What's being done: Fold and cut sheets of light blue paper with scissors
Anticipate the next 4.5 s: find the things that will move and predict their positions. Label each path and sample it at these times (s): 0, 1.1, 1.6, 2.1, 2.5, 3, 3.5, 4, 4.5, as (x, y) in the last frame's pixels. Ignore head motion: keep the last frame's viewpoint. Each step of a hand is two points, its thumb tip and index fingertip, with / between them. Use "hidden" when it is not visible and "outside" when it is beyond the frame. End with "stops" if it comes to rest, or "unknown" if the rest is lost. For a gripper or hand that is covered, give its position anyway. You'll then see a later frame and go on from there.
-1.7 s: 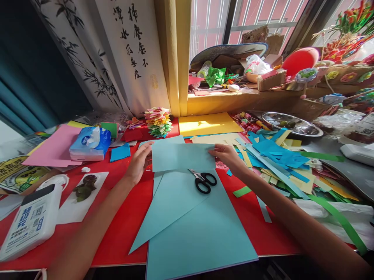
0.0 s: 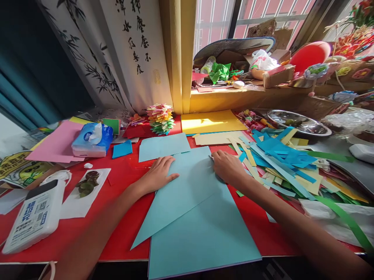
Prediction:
black-handled scissors: (214, 161) (236, 165) stops
creased light blue square sheet: (178, 193) (197, 222) (198, 221) (202, 220) (191, 216) (192, 193) (184, 161) (191, 156) (192, 173)
left hand: (179, 174)/(177, 160) (190, 192)/(198, 177) (190, 191)/(198, 177) (192, 192)/(197, 173) (189, 179)/(195, 167) (166, 164)/(175, 170) (166, 152)/(165, 149) (169, 163)/(169, 158) (167, 163)/(169, 158)
right hand: (218, 162)/(213, 160) (201, 164)/(198, 158) (201, 163)/(198, 158) (202, 162)/(199, 157) (198, 173)/(190, 160) (205, 156)/(207, 159) (207, 155)/(201, 152) (213, 150)/(207, 145) unknown

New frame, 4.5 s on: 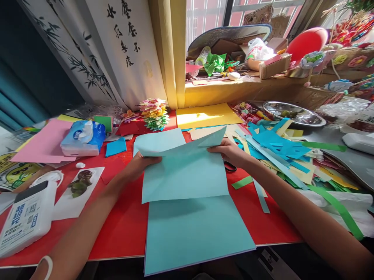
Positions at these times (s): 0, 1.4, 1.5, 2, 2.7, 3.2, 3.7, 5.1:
creased light blue square sheet: (185, 169) (194, 186) (192, 194) (198, 215) (194, 213) (200, 212) stops
left hand: (161, 159)/(163, 154) (171, 193)/(193, 185) (168, 164)/(183, 159) (176, 161)/(180, 156) (173, 159)/(177, 155) (177, 163)/(179, 158) (177, 164)/(178, 159) (177, 164)/(175, 162)

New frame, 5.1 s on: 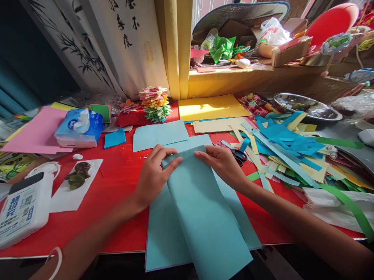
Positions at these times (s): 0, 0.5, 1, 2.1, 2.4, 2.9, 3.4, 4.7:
creased light blue square sheet: (205, 210) (205, 210) (212, 204) (215, 214) (208, 219) (217, 207) (211, 209) (190, 161)
left hand: (181, 158)/(178, 155) (181, 158)/(179, 156) (180, 157)/(176, 159) (179, 154)/(178, 152) (184, 161)/(182, 165) (176, 153)/(172, 158) (174, 152)/(173, 159) (176, 149)/(172, 162)
right hand: (195, 154)/(215, 160) (196, 152)/(216, 160) (202, 145)/(216, 157) (201, 148)/(216, 159) (192, 159)/(210, 167) (203, 144)/(215, 154) (204, 144)/(216, 155) (239, 92)/(239, 93)

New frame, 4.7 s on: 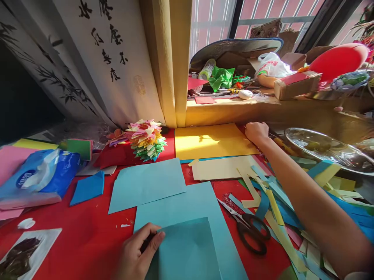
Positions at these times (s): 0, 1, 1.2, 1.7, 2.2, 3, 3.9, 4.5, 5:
creased light blue square sheet: (188, 253) outside outside outside outside outside outside outside outside
thin dark pen: hidden (242, 170) (235, 193) (214, 253) (231, 260) hidden (231, 232) stops
left hand: (166, 229)/(160, 246) (165, 245)/(160, 255) (165, 245)/(160, 253) (166, 244)/(160, 254) (166, 243)/(161, 253) (162, 241)/(161, 246) (138, 232)/(139, 239) (136, 234)/(137, 246) (151, 240)/(148, 250)
right hand: (244, 125)/(244, 126) (283, 149)/(259, 152) (272, 182)/(249, 185) unknown

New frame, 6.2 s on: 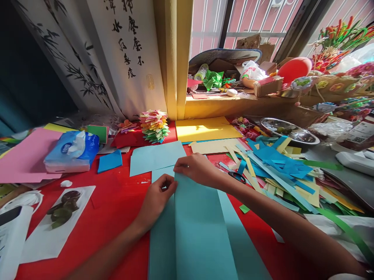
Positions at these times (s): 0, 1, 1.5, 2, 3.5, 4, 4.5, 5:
creased light blue square sheet: (202, 229) (205, 174) (209, 160) (190, 195) (203, 234) (204, 235) (209, 236) (208, 238)
left hand: (178, 182)/(176, 188) (181, 186)/(178, 196) (171, 179)/(172, 191) (177, 179)/(177, 182) (179, 181)/(181, 176) (181, 184)/(185, 180) stops
right hand: (178, 167)/(177, 172) (210, 132)/(208, 134) (222, 124)/(221, 127) (193, 260)/(195, 233) (203, 180)/(201, 188) (203, 180)/(203, 189) (201, 184)/(203, 193) (202, 180)/(208, 192)

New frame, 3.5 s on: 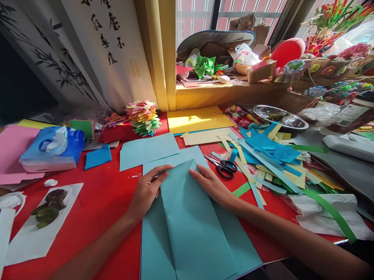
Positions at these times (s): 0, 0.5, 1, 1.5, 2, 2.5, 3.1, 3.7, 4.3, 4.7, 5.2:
creased light blue square sheet: (193, 222) (194, 223) (199, 224) (198, 225) (206, 224) (213, 219) (220, 215) (219, 214) (218, 211) (218, 213) (219, 207)
left hand: (168, 173)/(171, 167) (171, 175)/(175, 171) (172, 175)/(174, 172) (172, 176)/(173, 172) (174, 176)/(174, 173) (172, 179)/(177, 176) (173, 186)/(175, 189) (185, 201)/(188, 202) (193, 211)/(197, 202) (205, 226)/(204, 215) (218, 242)/(218, 234)
right hand: (192, 170)/(191, 178) (192, 170)/(193, 179) (191, 174)/(193, 183) (192, 170)/(198, 181) (194, 169)/(203, 179) (195, 167)/(205, 175) (196, 169)/(198, 175) (196, 169)/(198, 175) (199, 164)/(207, 170) stops

